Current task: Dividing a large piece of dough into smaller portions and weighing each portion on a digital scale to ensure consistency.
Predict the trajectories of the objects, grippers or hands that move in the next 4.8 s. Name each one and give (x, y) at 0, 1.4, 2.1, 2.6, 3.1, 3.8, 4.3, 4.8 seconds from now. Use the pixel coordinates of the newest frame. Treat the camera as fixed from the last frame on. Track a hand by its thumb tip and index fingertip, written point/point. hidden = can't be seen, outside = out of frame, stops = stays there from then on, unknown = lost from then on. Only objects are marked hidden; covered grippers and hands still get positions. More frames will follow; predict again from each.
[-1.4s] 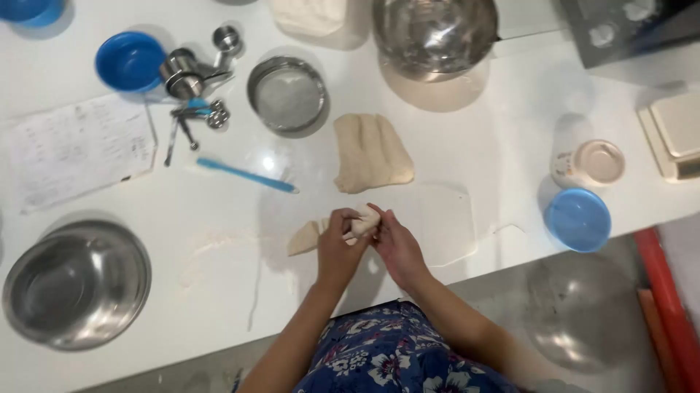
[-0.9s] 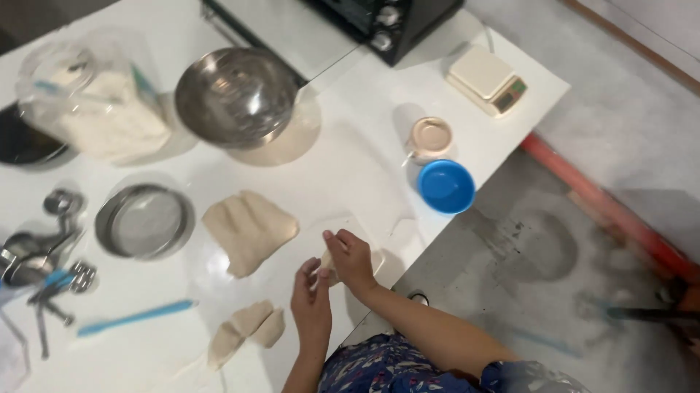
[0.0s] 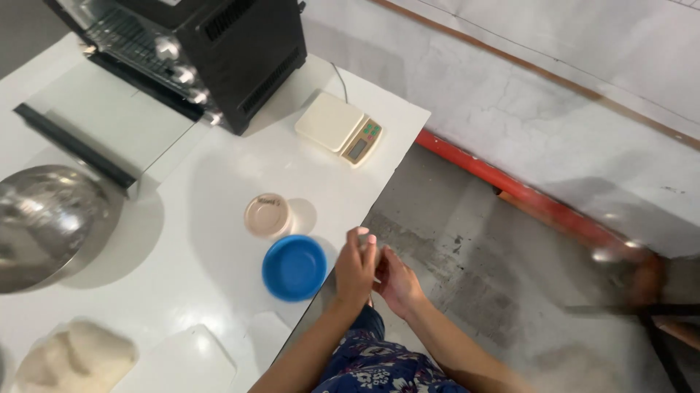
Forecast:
rounded dough portion: hidden (331, 154) (394, 155) (383, 167) (389, 166) (384, 123) stops
left hand: (372, 238)/(366, 231) (338, 140)/(324, 151) (385, 140)/(390, 144) (370, 157)/(381, 158) (375, 156)/(385, 154) (380, 109)/(380, 119) (382, 119)/(362, 110) (371, 134)/(351, 127)
right hand: (389, 248)/(372, 254) (427, 141)/(421, 143) (440, 146)/(414, 141) (438, 137)/(422, 131) (441, 137)/(422, 129) (445, 138)/(429, 132) (446, 140)/(430, 135) (447, 134)/(433, 130)

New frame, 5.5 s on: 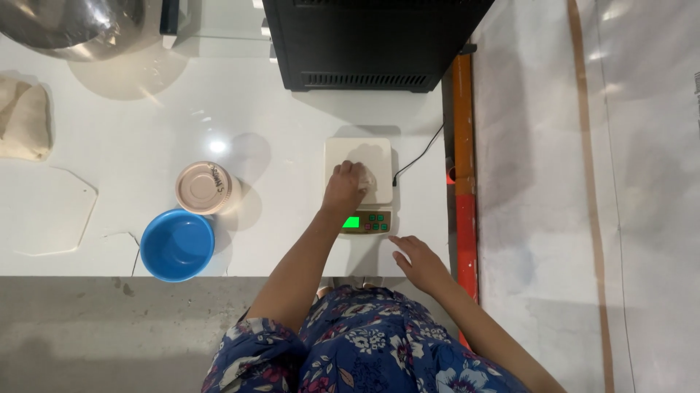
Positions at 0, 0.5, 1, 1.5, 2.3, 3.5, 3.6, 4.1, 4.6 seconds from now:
rounded dough portion: (363, 178) (345, 246) (353, 234) (375, 227) (378, 220) hidden hidden (336, 244) (325, 234)
left hand: (364, 193)/(361, 162) (352, 232)/(353, 234) (349, 227)/(346, 217) (375, 228)/(376, 219) (371, 225)/(376, 213) (347, 244)/(341, 240) (345, 244)/(338, 245) (344, 232)/(349, 240) (342, 223)/(342, 236)
right hand: (395, 255)/(391, 238) (348, 246)/(342, 230) (362, 240)/(350, 216) (382, 229)/(381, 216) (395, 224)/(390, 213) (340, 258)/(342, 228) (337, 259)/(341, 235) (351, 237)/(343, 237) (398, 222)/(383, 224)

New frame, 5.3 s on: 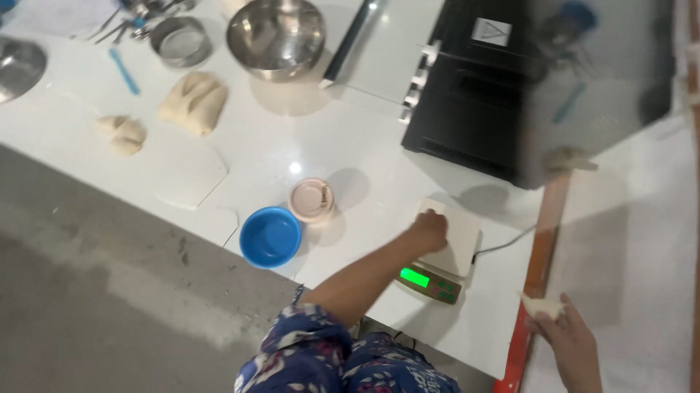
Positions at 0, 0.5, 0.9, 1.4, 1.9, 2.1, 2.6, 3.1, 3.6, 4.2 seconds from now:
rounded dough portion: hidden hidden hidden (456, 236) (475, 246) (475, 246) (475, 246) (458, 237) (313, 183) (249, 70)
small dough scrap: (542, 307) (518, 288) (508, 277) (437, 265) (372, 254) (359, 248) (365, 251) (354, 258) (239, 251) (132, 196)
left hand: (441, 240)/(436, 229) (447, 238)/(447, 225) (451, 210)/(446, 203) (457, 241)/(457, 230) (383, 263)/(381, 251) (372, 259)/(367, 245) (381, 265)/(366, 233) (357, 272)/(348, 255) (217, 260)/(209, 251) (92, 186)/(86, 180)
right hand: (541, 310)/(558, 301) (513, 292)/(520, 285) (505, 283)/(511, 269) (506, 259)/(498, 254) (484, 249)/(481, 244) (492, 256)/(488, 250) (472, 263)/(478, 250) (452, 238)/(457, 226) (321, 188)/(327, 164) (262, 156)/(268, 153)

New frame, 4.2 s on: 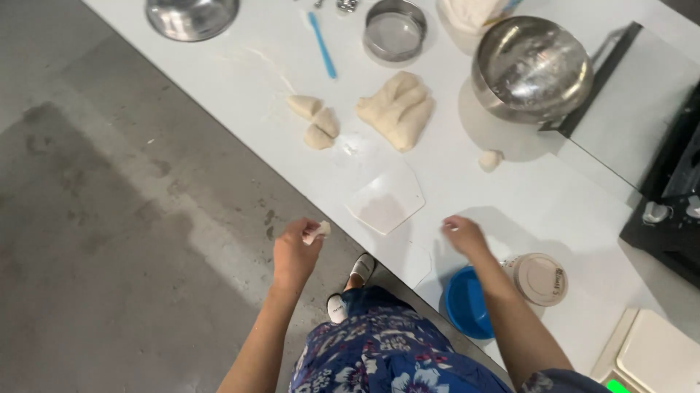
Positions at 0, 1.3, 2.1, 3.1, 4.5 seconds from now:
small dough scrap: (318, 231) (397, 180) (405, 187) stops
white plastic dough scraper: (385, 199) (385, 199) (385, 199) (465, 171) (436, 239)
wedge-shaped dough piece: (304, 106) (304, 106) (304, 106) hidden (346, 110)
left hand: (320, 236)/(315, 226) (384, 182)/(419, 165) (403, 121)/(410, 104) (423, 105)/(422, 89) (338, 133)/(347, 121)
right hand: (444, 229)/(446, 224) (392, 232)/(444, 230) (393, 224)/(448, 231) (463, 189)/(474, 193) (446, 240)/(455, 249)

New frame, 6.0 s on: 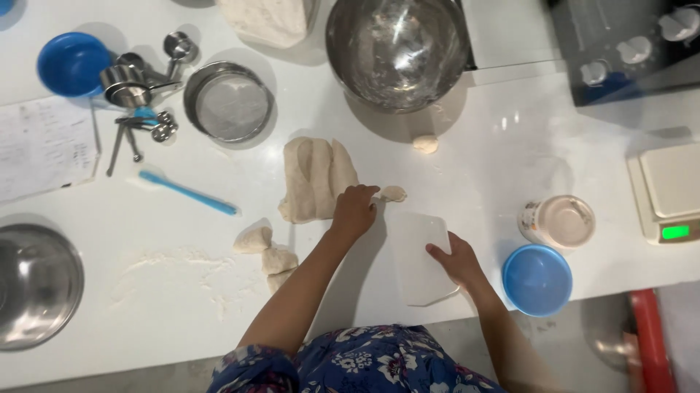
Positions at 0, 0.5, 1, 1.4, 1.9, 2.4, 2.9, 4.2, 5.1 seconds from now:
small dough scrap: (390, 194) (385, 195) (378, 196) (372, 197) stops
white plastic dough scraper: (424, 259) (365, 209) (321, 196) (326, 220) (323, 195) (324, 208) (319, 185) (317, 150) (325, 150)
left hand: (372, 206)/(376, 190) (254, 232)/(250, 219) (313, 177)/(317, 178) (304, 198)/(313, 193) (301, 166)/(308, 164) (301, 184)/(314, 185) (286, 154)/(295, 145) (293, 122)/(295, 115) (235, 193)/(238, 186)
right hand: (427, 248)/(434, 238) (381, 214)/(381, 203) (327, 208)/(327, 202) (331, 228)/(324, 220) (327, 204)/(329, 197) (333, 212)/(325, 204) (322, 192)/(323, 186) (320, 159)/(319, 150) (337, 157)/(331, 151)

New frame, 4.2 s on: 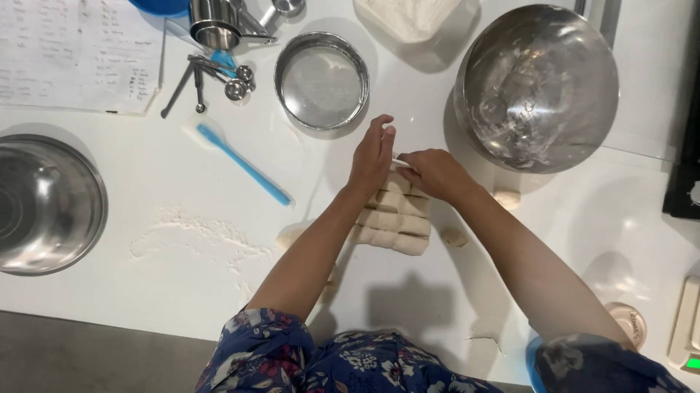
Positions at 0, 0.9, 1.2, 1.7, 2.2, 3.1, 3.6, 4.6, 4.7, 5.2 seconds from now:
small dough scrap: (453, 236) (453, 236) (453, 236) (453, 236) (453, 236) (453, 236) (453, 236) (474, 237) (471, 245) (589, 323)
white plastic dough scraper: (399, 163) (416, 178) (487, 172) (438, 304) (423, 316) (318, 280) (310, 256) (465, 340) stops
wedge-shaped dough piece: (289, 237) (289, 237) (289, 237) (289, 237) (318, 237) (295, 243) (300, 229) (283, 234) stops
left hand: (392, 128)/(391, 119) (301, 177)/(303, 168) (275, 228)/(283, 221) (283, 221)/(287, 208) (307, 231)/(304, 209) (300, 233)/(294, 227) (304, 218)/(303, 213) (447, 226)/(441, 221) (443, 243)/(434, 216) (509, 289)/(512, 273)
right hand: (399, 173)/(399, 162) (418, 178)/(413, 168) (486, 156)/(484, 155) (440, 283)/(445, 271) (429, 292)/(435, 280) (329, 251)/(346, 219) (327, 227)/(343, 202) (479, 312)/(479, 301) (483, 304)/(482, 294) (517, 286)/(510, 269)

